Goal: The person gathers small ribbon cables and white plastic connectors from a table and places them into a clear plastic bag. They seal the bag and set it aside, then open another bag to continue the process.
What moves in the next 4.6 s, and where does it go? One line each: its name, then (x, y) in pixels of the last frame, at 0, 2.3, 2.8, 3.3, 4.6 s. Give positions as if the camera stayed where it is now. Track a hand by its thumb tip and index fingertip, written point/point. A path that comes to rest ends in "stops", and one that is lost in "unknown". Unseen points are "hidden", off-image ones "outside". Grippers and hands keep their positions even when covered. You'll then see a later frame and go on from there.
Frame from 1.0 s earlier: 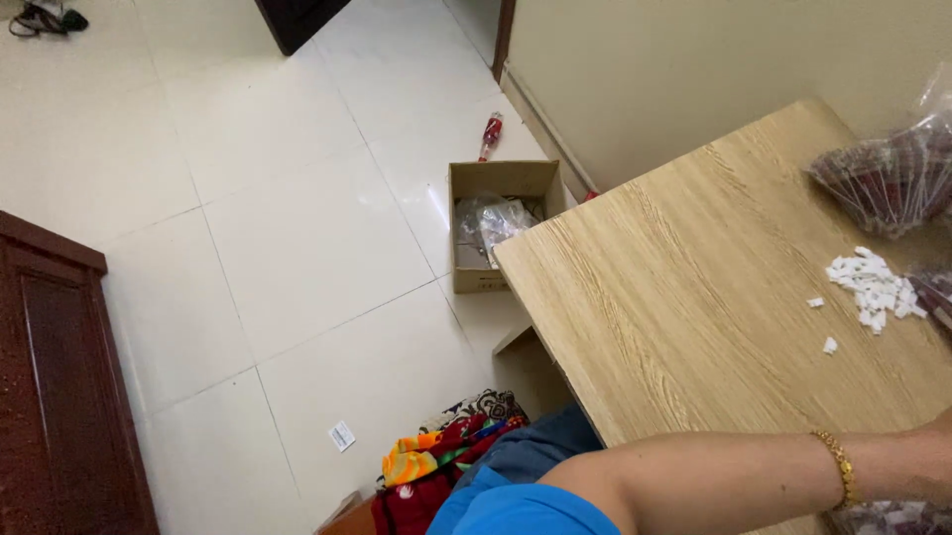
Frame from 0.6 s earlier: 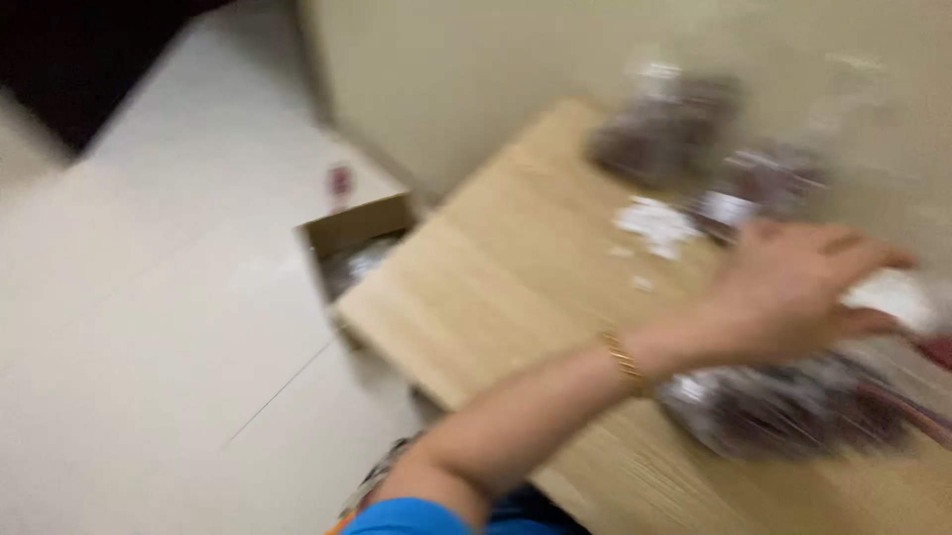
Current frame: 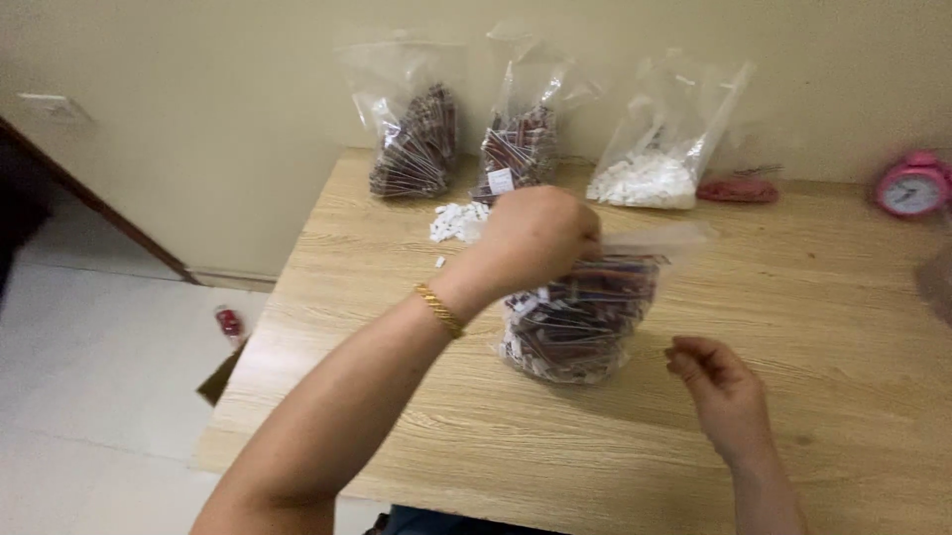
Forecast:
clear bag of ribbon cables with white connectors attached: (577, 312) (286, 396) (290, 397) hidden hidden
pile of small white connectors: (458, 223) (458, 223) (458, 223) (458, 223) (482, 210)
left hand: (599, 239)/(574, 261) (294, 409)/(297, 413) (323, 453)/(318, 448) (137, 465)/(144, 472) (477, 196)/(479, 181)

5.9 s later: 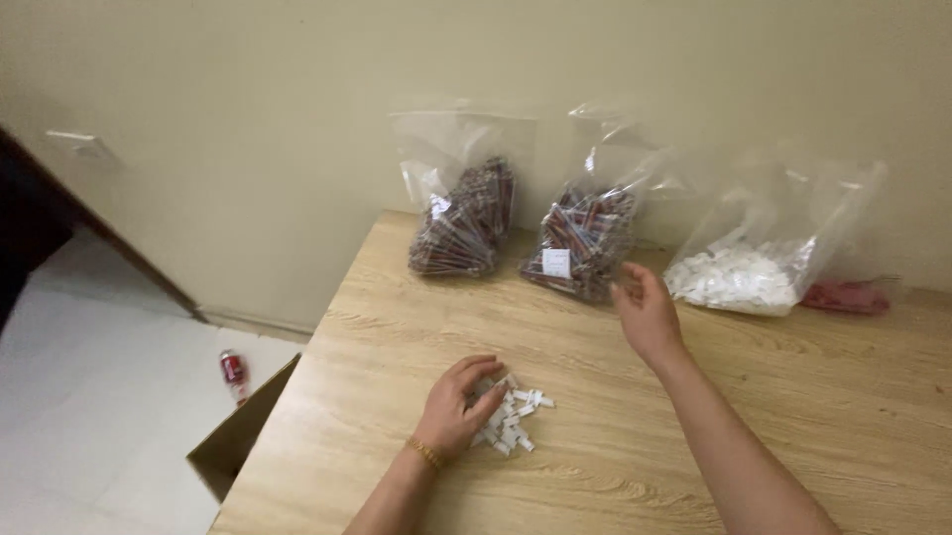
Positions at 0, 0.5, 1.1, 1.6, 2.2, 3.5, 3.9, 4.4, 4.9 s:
clear bag of ribbon cables with white label: (585, 233) (584, 228) (589, 241) (744, 496) (778, 531) outside outside (791, 533) (783, 533)
left hand: (502, 386)/(502, 369) (506, 379)/(506, 363) (500, 382)/(500, 372) (752, 428)/(715, 430) (839, 490)/(818, 514) outside/(764, 493) outside/(765, 507) stops
right hand: (612, 287)/(621, 267) (673, 168)/(674, 187) (671, 156)/(665, 154) (865, 530)/(854, 513) outside outside/(870, 505) outside/(846, 509) outside/(837, 505) outside/(842, 507)

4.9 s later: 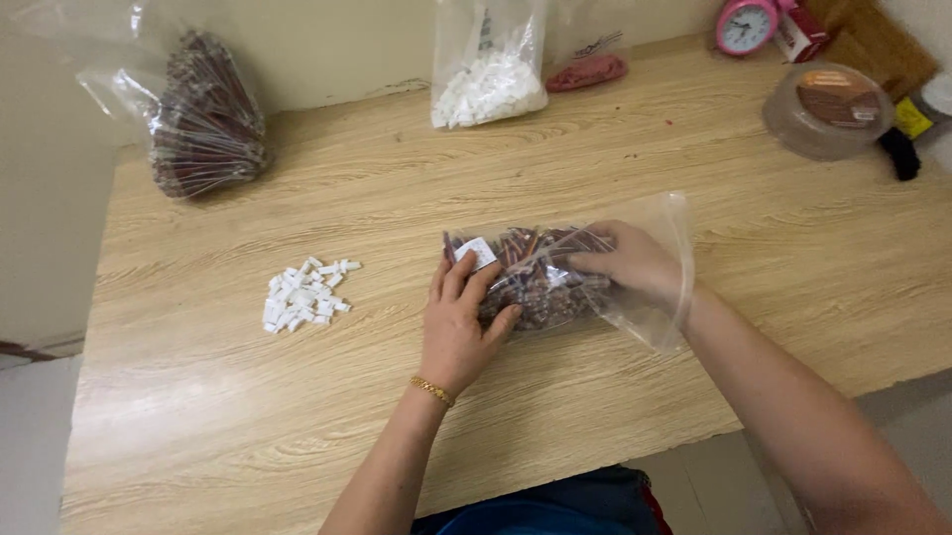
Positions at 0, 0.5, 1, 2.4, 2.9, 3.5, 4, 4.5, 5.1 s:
clear bag of ribbon cables with white label: (544, 278) (544, 281) (521, 298) (469, 334) stops
bunch of multicolored ribbon cables: (592, 253) (755, 254) (712, 217) (551, 248) stops
single multicolored ribbon cable: hidden (649, 277) (649, 277) (617, 271) (567, 228) hidden hidden hidden hidden
bunch of multicolored ribbon cables: hidden hidden hidden hidden hidden hidden (518, 286) (533, 280) (673, 247)
left hand: (519, 311)/(499, 267) (515, 309)/(493, 274) (489, 349)/(470, 318) (433, 396)/(401, 368) stops
right hand: (553, 268)/(571, 237) (743, 263)/(705, 230) (702, 222)/(688, 187) (653, 246)/(644, 249) (584, 226)/(588, 222) (486, 327)/(490, 270) (508, 302)/(506, 291) (530, 295)/(522, 266) (680, 258)/(666, 233)

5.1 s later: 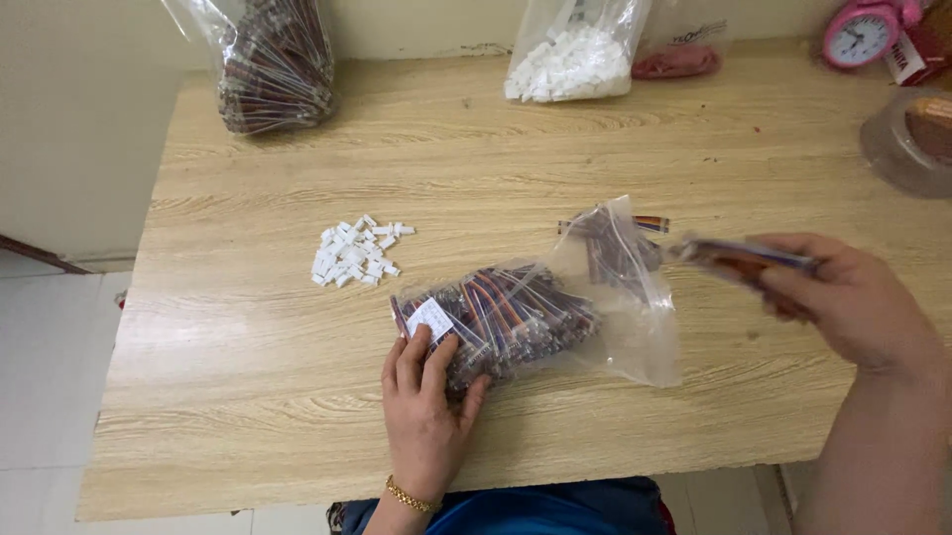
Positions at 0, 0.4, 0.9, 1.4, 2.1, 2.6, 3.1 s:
clear bag of ribbon cables with white label: (513, 318) (513, 317) (521, 305) (420, 49) (444, 68) stops
bunch of multicolored ribbon cables: (747, 262) (620, 257) stops
left hand: (483, 375)/(453, 340) (486, 375)/(454, 339) (458, 394)/(413, 340) (356, 352)/(318, 312) (379, 305)/(334, 257) (408, 329)/(376, 279) (386, 277)/(334, 235)
right hand: (763, 274)/(751, 246) (672, 225)/(666, 210) (599, 231)/(586, 211) outside outside (618, 127)/(614, 110) (629, 271)/(676, 235)

